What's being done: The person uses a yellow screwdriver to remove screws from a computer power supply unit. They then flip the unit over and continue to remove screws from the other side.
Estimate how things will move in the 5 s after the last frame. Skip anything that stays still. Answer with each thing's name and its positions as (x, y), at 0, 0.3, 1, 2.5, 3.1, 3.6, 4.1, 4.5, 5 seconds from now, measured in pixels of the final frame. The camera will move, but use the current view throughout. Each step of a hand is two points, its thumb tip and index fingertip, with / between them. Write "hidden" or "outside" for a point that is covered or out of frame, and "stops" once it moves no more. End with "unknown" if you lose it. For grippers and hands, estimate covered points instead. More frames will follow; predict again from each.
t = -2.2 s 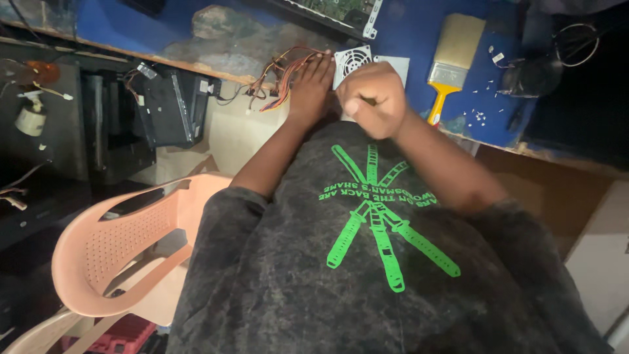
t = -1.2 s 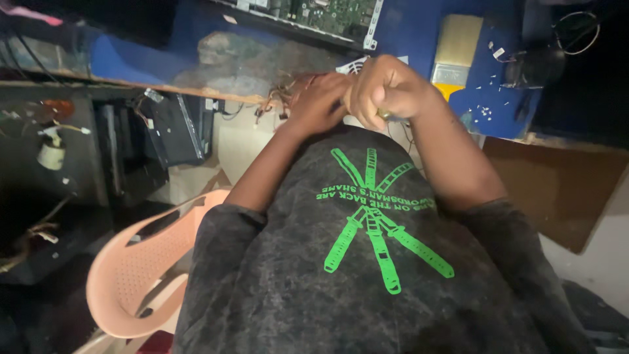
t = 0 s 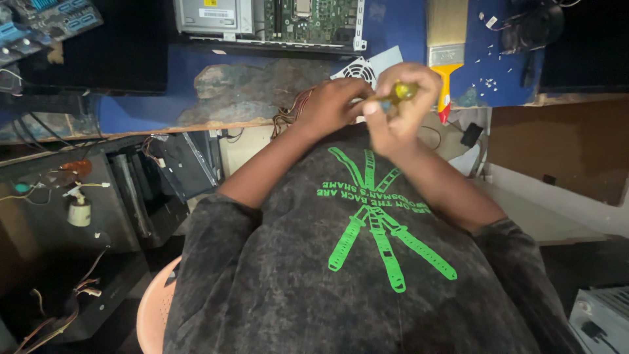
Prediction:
yellow screwdriver: (395, 93) (394, 92) (391, 90) (374, 87) (350, 72) (313, 78) (313, 85) (312, 83) (303, 82)
left hand: (370, 107)/(367, 96) (363, 111)/(371, 106) (372, 103)/(367, 89) (366, 99)/(367, 86) (353, 99)/(354, 87) (316, 99)/(316, 88) (298, 119)/(294, 108) (303, 124)/(297, 112) (307, 118)/(301, 110)
right hand: (373, 104)/(396, 87) (397, 97)/(394, 113) (398, 106)/(392, 81) (367, 109)/(369, 91) (348, 115)/(350, 105) (414, 90)/(415, 79) (479, 67)/(483, 67) (488, 53)/(493, 51) (378, 72)/(382, 51)

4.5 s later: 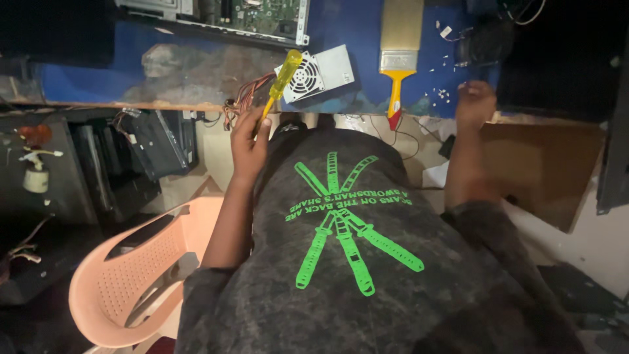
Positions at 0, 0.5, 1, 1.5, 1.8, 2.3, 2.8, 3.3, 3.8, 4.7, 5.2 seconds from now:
yellow screwdriver: (281, 82) (275, 79) (276, 84) (283, 65) (288, 64) (290, 61) (289, 64) (290, 65) (290, 67) (286, 67) (306, 71)
silver power supply unit with wires: (317, 75) (317, 75) (341, 67) (353, 68) (359, 68) (359, 71) (351, 72) stops
white square fan grille: (303, 78) (303, 78) (326, 70) (339, 72) (346, 72) (349, 69) (346, 69) (348, 71) (351, 70) (452, 10) outside
left hand: (268, 121)/(264, 109) (275, 115)/(271, 107) (281, 120)/(274, 108) (279, 104)/(277, 95) (281, 103)/(278, 92) (280, 98)/(277, 86) (278, 99)/(276, 88) (278, 99)/(277, 88) (278, 102)/(277, 91) (268, 101)/(269, 92) (285, 106)/(287, 97)
right hand: (465, 74)/(470, 73) (353, 79)/(357, 58) (338, 98)/(333, 64) (350, 102)/(353, 67) (379, 96)/(379, 34) (372, 102)/(388, 41) (356, 99)/(367, 47) (356, 100)/(366, 48) (359, 100)/(369, 47) (427, 23)/(475, 8) outside

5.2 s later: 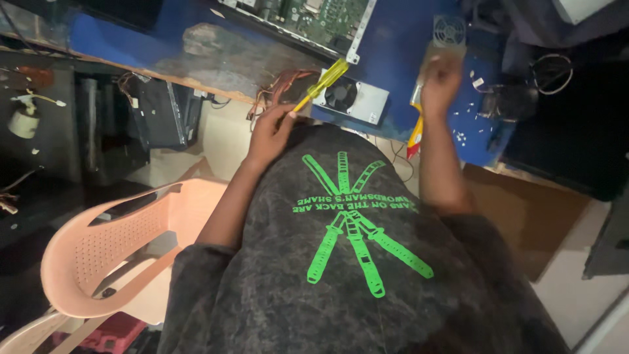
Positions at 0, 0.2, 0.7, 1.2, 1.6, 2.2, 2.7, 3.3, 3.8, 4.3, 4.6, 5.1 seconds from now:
yellow screwdriver: (316, 88) (359, 95) (420, 117) (422, 119) (405, 133) (394, 144) (398, 151) (408, 144) hidden hidden hidden hidden
left hand: (293, 114)/(296, 106) (328, 116)/(334, 107) (391, 125)/(399, 113) (393, 127)/(401, 116) (382, 133)/(393, 120) (382, 136)/(382, 124) (383, 139)/(384, 127) (376, 136)/(387, 129) (348, 112)/(361, 90) (380, 146)/(392, 115) (382, 130)/(393, 123) (388, 145)/(393, 135)
right hand: (432, 49)/(440, 43) (403, 86)/(409, 64) (412, 125)/(429, 104) (414, 129)/(431, 107) (399, 147)/(412, 123) (387, 156)/(386, 137) (390, 162)/(388, 146) (415, 156)/(403, 147) (408, 162)/(397, 165) (427, 148)/(445, 149) (410, 112)/(400, 133) (426, 163)/(427, 173)

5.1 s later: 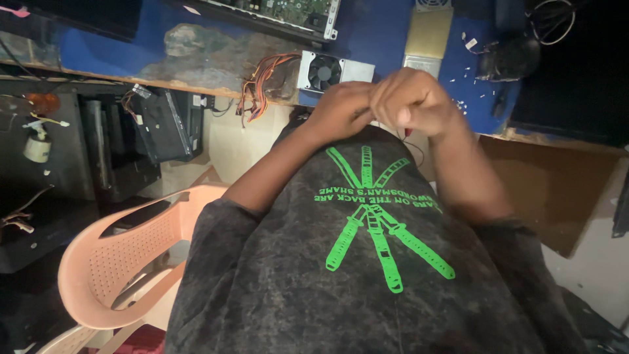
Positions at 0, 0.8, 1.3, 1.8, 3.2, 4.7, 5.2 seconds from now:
yellow screwdriver: hidden hidden (389, 105) (386, 105) (395, 93) (353, 143) (334, 127)
left hand: (376, 114)/(380, 103) (376, 113)/(382, 103) (376, 116)/(374, 104) (372, 110)/(375, 96) (375, 101)/(376, 88) (386, 133)/(385, 127) (352, 129)/(351, 123)
right hand: (405, 114)/(413, 130) (411, 95)/(425, 115) (370, 108)/(379, 113) (370, 113)/(379, 97) (417, 97)/(408, 83) (394, 109)/(384, 105) (476, 114)/(476, 108)

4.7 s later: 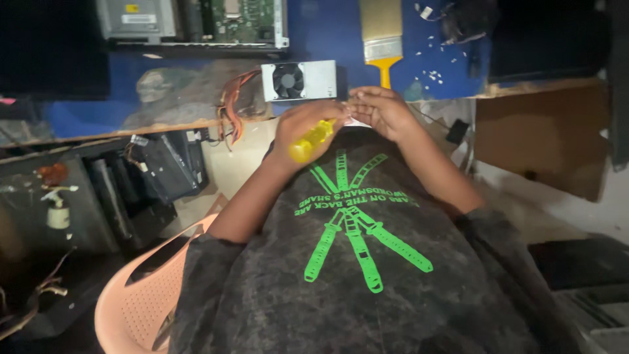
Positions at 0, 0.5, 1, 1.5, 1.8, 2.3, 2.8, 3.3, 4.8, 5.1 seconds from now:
yellow screwdriver: (314, 139) (294, 128) (278, 114) (270, 101) (255, 89) (220, 69) (217, 84) (229, 96) (235, 89) (296, 83)
silver power supply unit with wires: (299, 82) (299, 82) (299, 82) (299, 82) (302, 82) (298, 90) (300, 102) (294, 93) (294, 83) (285, 80)
left hand: (346, 120)/(341, 115) (314, 125)/(310, 119) (292, 127)/(287, 116) (261, 122)/(257, 119) (260, 117)/(246, 107) (225, 101)/(208, 86) (220, 109)/(206, 94) (202, 101)/(199, 96) (220, 107)/(228, 99) (279, 100)/(285, 90)
right hand: (362, 93)/(352, 91) (451, 76)/(450, 70) (467, 67)/(470, 56) (387, 79)/(395, 72) (323, 100)/(326, 40) (320, 119)/(329, 61) (316, 127)/(330, 86) (321, 112)/(322, 76) (320, 104)/(324, 57) (299, 94)/(303, 52)

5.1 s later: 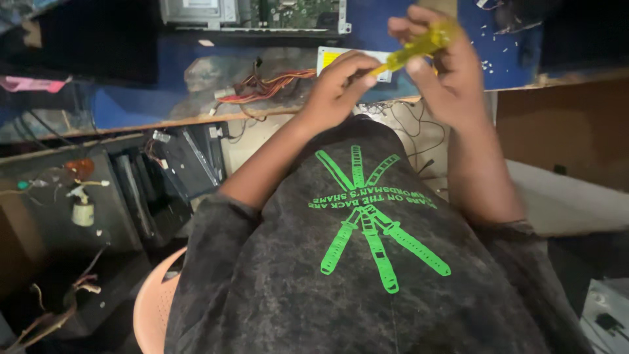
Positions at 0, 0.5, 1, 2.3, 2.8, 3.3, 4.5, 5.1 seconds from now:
yellow screwdriver: (401, 58) (462, 29) (463, 23) (438, 47) (455, 37) (439, 33) (448, 30) (446, 37)
silver power supply unit with wires: (354, 68) (354, 68) (354, 68) (354, 68) (354, 68) (359, 63) (390, 36) (390, 36)
left hand: (372, 79)/(378, 68) (432, 49)/(435, 37) (433, 45)/(436, 31) (411, 56)/(411, 45) (429, 56)/(427, 45) (370, 68)/(378, 40) (429, 51)/(431, 38) (422, 56)/(427, 37)
right hand: (415, 66)/(423, 25) (447, 35)/(463, 2) (448, 27)/outside (426, 49)/(426, 27) (472, 36)/(455, 22) (476, 23)/(457, 30) outside/(465, 5) (465, 44)/(472, 18)

